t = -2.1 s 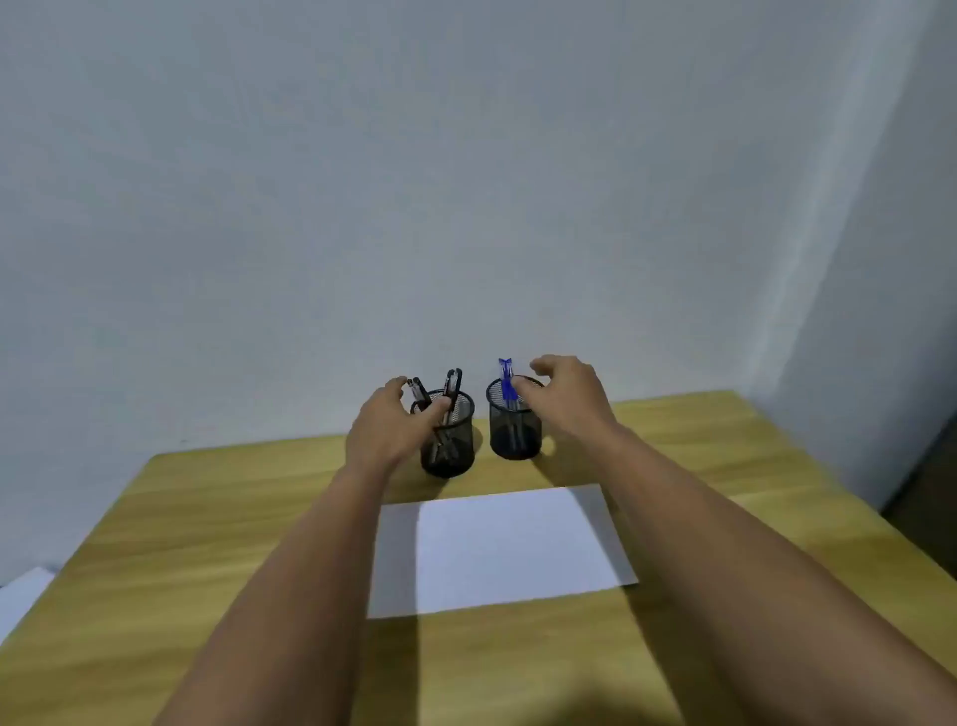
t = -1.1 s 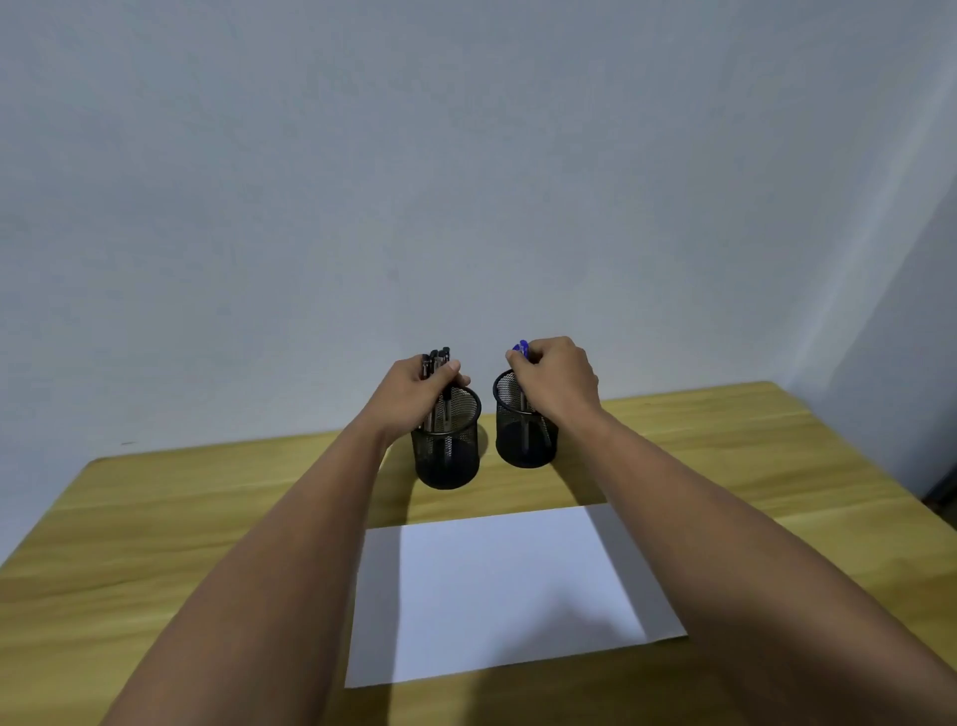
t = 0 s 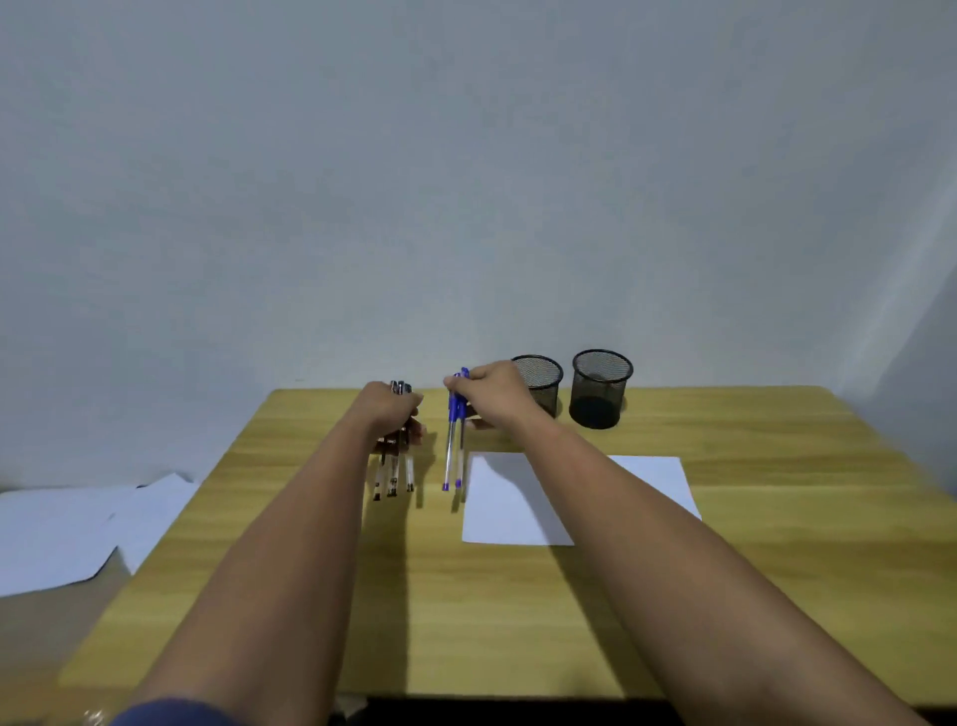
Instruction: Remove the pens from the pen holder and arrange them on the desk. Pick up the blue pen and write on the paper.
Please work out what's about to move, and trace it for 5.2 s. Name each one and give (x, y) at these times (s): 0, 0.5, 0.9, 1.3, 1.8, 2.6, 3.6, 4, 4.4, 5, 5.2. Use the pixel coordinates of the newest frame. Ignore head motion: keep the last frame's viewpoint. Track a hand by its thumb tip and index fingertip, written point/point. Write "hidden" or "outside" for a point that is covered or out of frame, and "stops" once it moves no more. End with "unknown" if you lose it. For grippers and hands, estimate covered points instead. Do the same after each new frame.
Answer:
blue gel pen: (462, 428) (442, 474) (439, 476) (432, 474) (429, 475) (517, 425) (676, 384) (609, 451) (618, 485) (657, 471) (602, 442)
blue gel pen: (450, 433) (428, 479) stops
bunch of black pens: (393, 442) (388, 479) (385, 482) (386, 481) (390, 479) (405, 493) stops
black gel pen: (408, 442) (411, 471) stops
blue pen cap: hidden hidden hidden hidden hidden hidden (542, 451) (465, 448) (464, 452) stops
white sheet of paper: (576, 498) (576, 498) (576, 498) (576, 498) (576, 498) (576, 498) (576, 498) (576, 498) (607, 514) (632, 514) (635, 512)
left hand: (418, 396)/(415, 414) (399, 441)/(387, 437) (389, 449)/(378, 441) (383, 456)/(378, 444) (379, 455)/(379, 444) (472, 433)/(469, 431) (535, 441)/(520, 479) (450, 457)/(447, 463) (509, 484)/(499, 453) (529, 521)/(517, 475) (528, 523)/(516, 477)
right hand: (447, 381)/(454, 401) (426, 447)/(443, 444) (439, 446)/(444, 442) (423, 463)/(436, 460) (436, 465)/(439, 469) (522, 424)/(525, 422) (657, 382)/(641, 385) (605, 449)/(594, 444) (603, 493)/(605, 479) (633, 464)/(630, 457) (588, 424)/(572, 422)

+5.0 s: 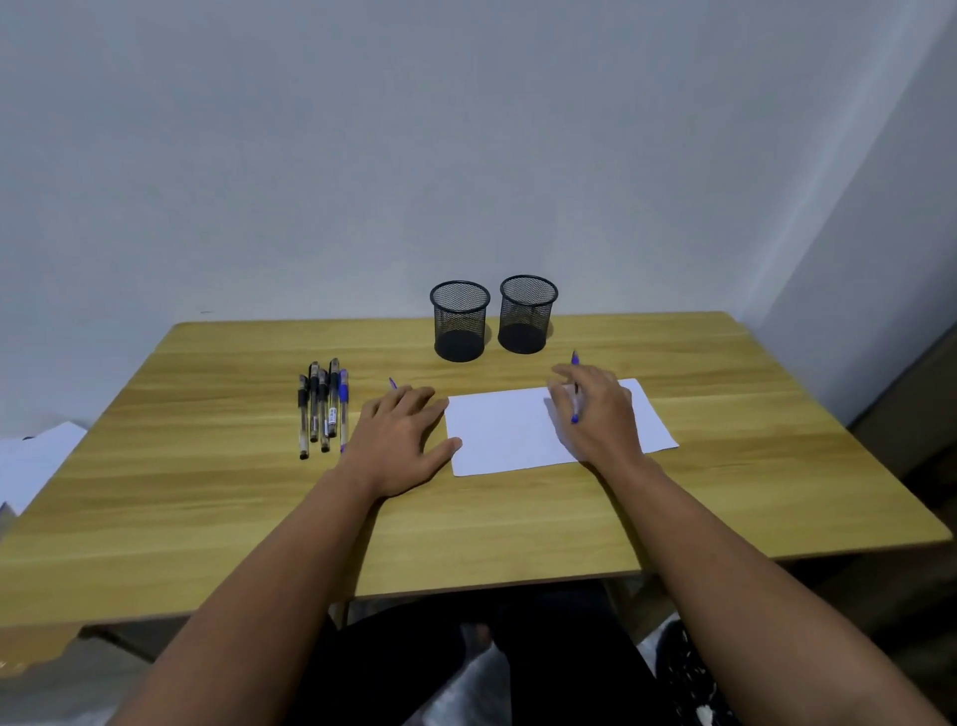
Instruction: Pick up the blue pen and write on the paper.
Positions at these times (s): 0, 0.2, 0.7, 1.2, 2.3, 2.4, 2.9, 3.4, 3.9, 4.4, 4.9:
blue gel pen: (576, 388) (526, 362) (498, 373) (484, 378) (488, 375) (487, 375) (490, 374) (490, 376) (489, 377) (517, 340) (493, 353)
left hand: (455, 438)/(445, 398) (454, 441)/(444, 400) (456, 439)/(444, 397) (454, 438)/(442, 394) (455, 441)/(440, 397) (455, 440)/(440, 397) (456, 440)/(441, 398) (456, 440)/(441, 398) (455, 441)/(441, 398) (441, 414)/(428, 379) (392, 387)/(393, 387)
right hand: (554, 381)/(553, 376) (513, 344)/(498, 344) (455, 358)/(463, 389) (449, 374)/(461, 397) (454, 375)/(468, 400) (453, 375)/(467, 399) (461, 378)/(475, 401) (464, 377)/(477, 400) (467, 375)/(480, 395) (475, 319)/(491, 346) (488, 343)/(485, 355)

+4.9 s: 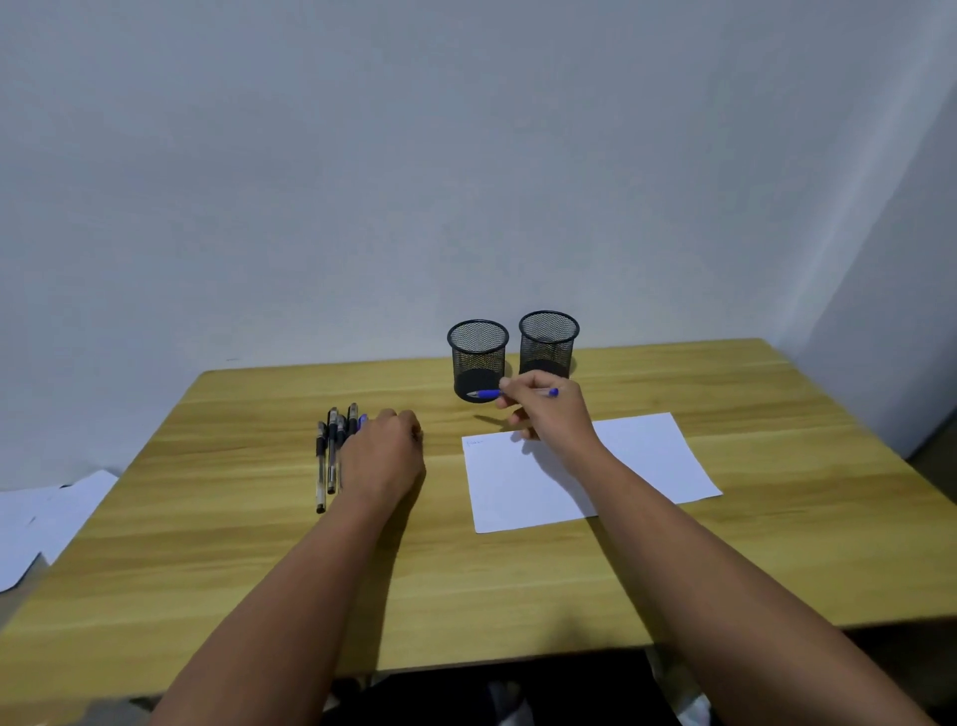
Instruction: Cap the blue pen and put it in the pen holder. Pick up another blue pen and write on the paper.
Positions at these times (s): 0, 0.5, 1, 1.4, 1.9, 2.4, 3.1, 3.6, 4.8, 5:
blue gel pen: (513, 394) (524, 402) (510, 418) (518, 430) (525, 431) (519, 407) (579, 273) (541, 330) (550, 338) (550, 338)
blue gel pen: (363, 422) (363, 422) (363, 422) (363, 422) (363, 422) (363, 422) (363, 422) (363, 422) (360, 434) (382, 443)
blue pen cap: hidden hidden (442, 435) (457, 438) (468, 428) (484, 391) hidden hidden hidden hidden
left hand: (411, 431)/(412, 431) (409, 421)/(404, 421) (437, 440)/(440, 435) (436, 440)/(452, 433) (453, 433)/(462, 423) (469, 384)/(470, 379) (547, 338)/(518, 299) (562, 345)/(523, 343) (355, 432)/(355, 408) (362, 430)/(361, 385)
right hand: (507, 384)/(505, 396) (524, 396)/(519, 400) (516, 419)/(514, 419) (532, 429)/(528, 432) (535, 433)/(532, 433) (516, 419)/(517, 413) (572, 281)/(579, 278) (550, 319)/(548, 314) (378, 444)/(397, 430) (395, 439)/(413, 445)

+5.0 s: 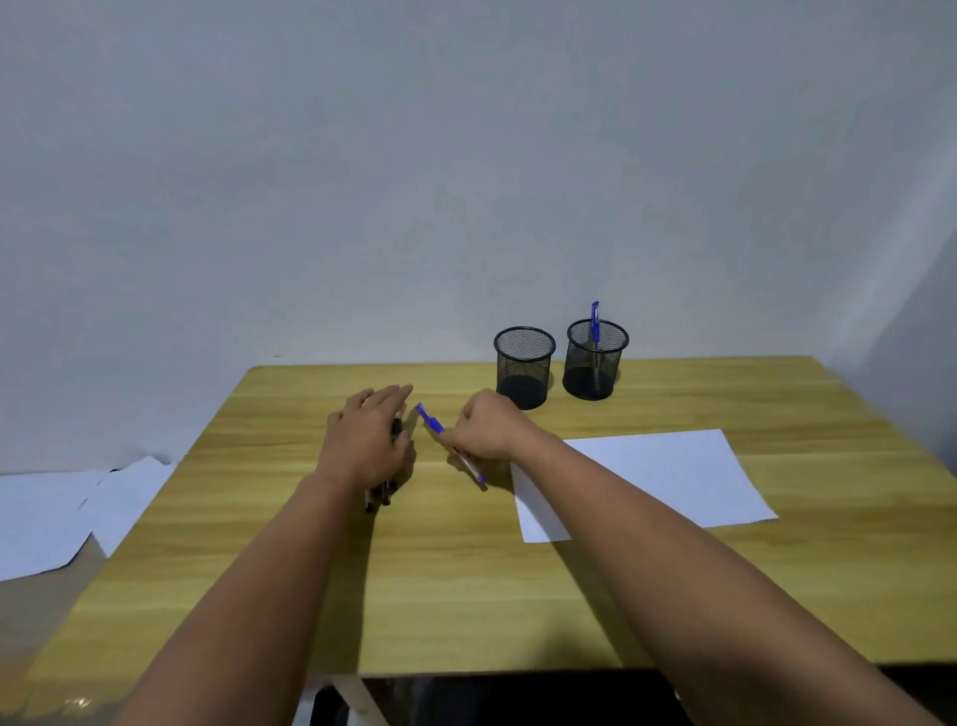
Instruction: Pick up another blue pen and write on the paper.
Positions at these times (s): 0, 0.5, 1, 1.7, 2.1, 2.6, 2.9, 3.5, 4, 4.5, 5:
blue gel pen: (452, 446) (553, 375) (685, 356) (618, 452) (607, 411) (594, 432) (590, 430) (583, 435) (584, 434) stops
left hand: (409, 430)/(408, 386) (517, 409)/(509, 418) (474, 451)/(466, 472) (535, 484)/(520, 452) stops
right hand: (442, 441)/(461, 449) (541, 370)/(536, 380) (654, 352)/(648, 364) (600, 457)/(603, 441) (578, 390)/(562, 411) (551, 422)/(564, 450) (550, 424)/(563, 451) (538, 430)/(552, 454) (545, 427)/(555, 452) (551, 427)/(561, 452) (557, 425)/(571, 453)

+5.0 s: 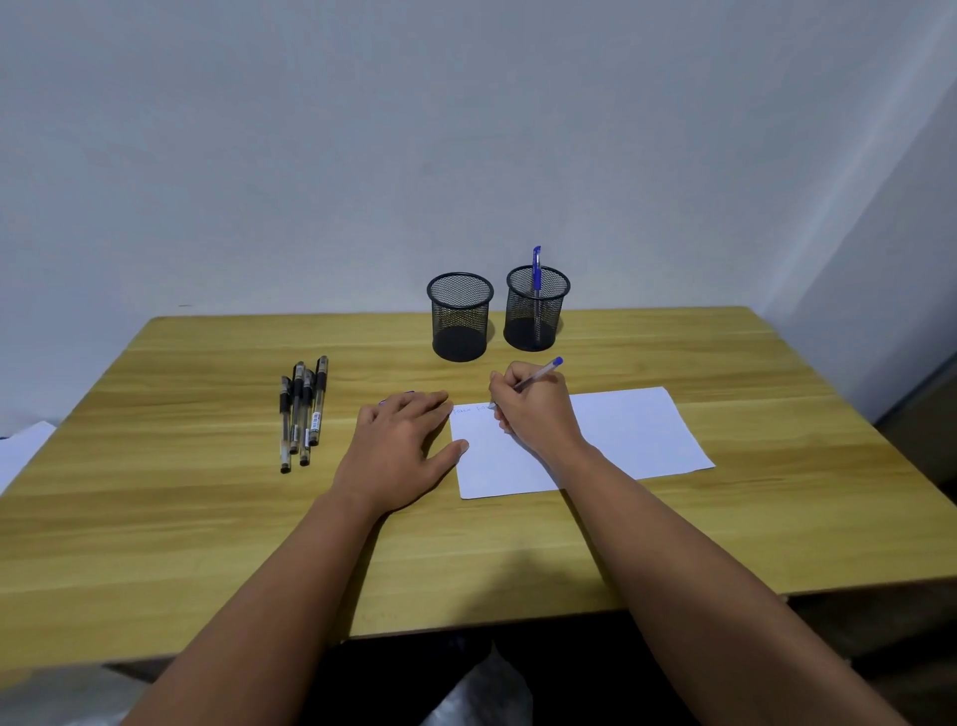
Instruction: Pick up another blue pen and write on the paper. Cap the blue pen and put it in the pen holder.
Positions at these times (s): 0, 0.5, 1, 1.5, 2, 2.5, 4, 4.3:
blue gel pen: (526, 382) (528, 382) (532, 380) (549, 371) (546, 339) (518, 381) (605, 251) (571, 235)
blue pen cap: hidden hidden hidden hidden (402, 397) (435, 384) hidden hidden
left hand: (462, 440)/(451, 401) (462, 439)/(451, 400) (461, 439)/(452, 399) (462, 441)/(453, 401) (396, 404)/(388, 389) (423, 389)/(434, 379) (539, 287)/(517, 259) (556, 306)/(509, 270)
right hand: (493, 378)/(508, 407) (497, 378)/(510, 406) (504, 373)/(520, 402) (509, 358)/(513, 382) (514, 322)/(510, 340) (512, 379)/(510, 381) (590, 253)/(594, 261) (560, 241)/(566, 252)

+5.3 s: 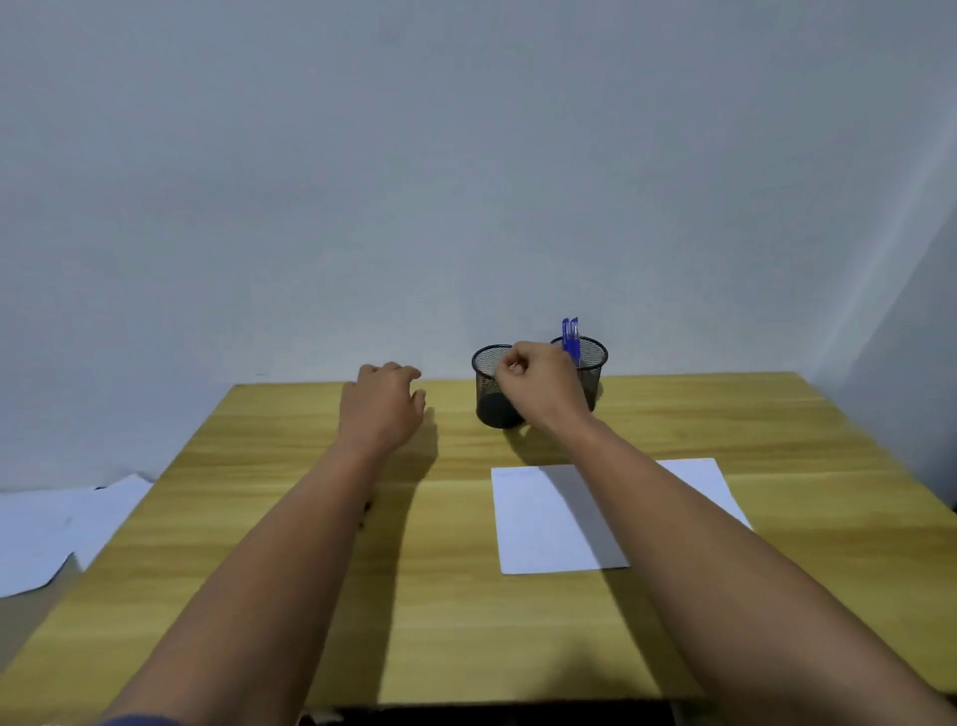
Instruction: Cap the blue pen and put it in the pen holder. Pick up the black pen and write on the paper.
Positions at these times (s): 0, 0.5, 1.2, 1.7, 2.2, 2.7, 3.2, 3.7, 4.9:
black gel pen: (374, 460) (375, 460) (467, 417) (560, 368) (685, 396) (633, 436) (608, 444) (599, 452) (592, 454)
black pen cap: hidden hidden hidden hidden (452, 446) (463, 450) (473, 455) stops
left hand: (420, 390)/(415, 373) (355, 443)/(359, 426) (430, 412)/(431, 395) (524, 399)/(513, 440) (449, 454)/(439, 460) (513, 496)/(502, 471) (511, 504)/(500, 475) (509, 503)/(501, 476) (504, 499)/(499, 472)
right hand: (504, 369)/(503, 381) (370, 456)/(392, 454) (475, 413)/(475, 422) (555, 352)/(544, 375) (656, 377)/(666, 393) (606, 427)/(600, 433) (565, 422)/(572, 453) (555, 444)/(569, 470) (551, 447)/(563, 472)

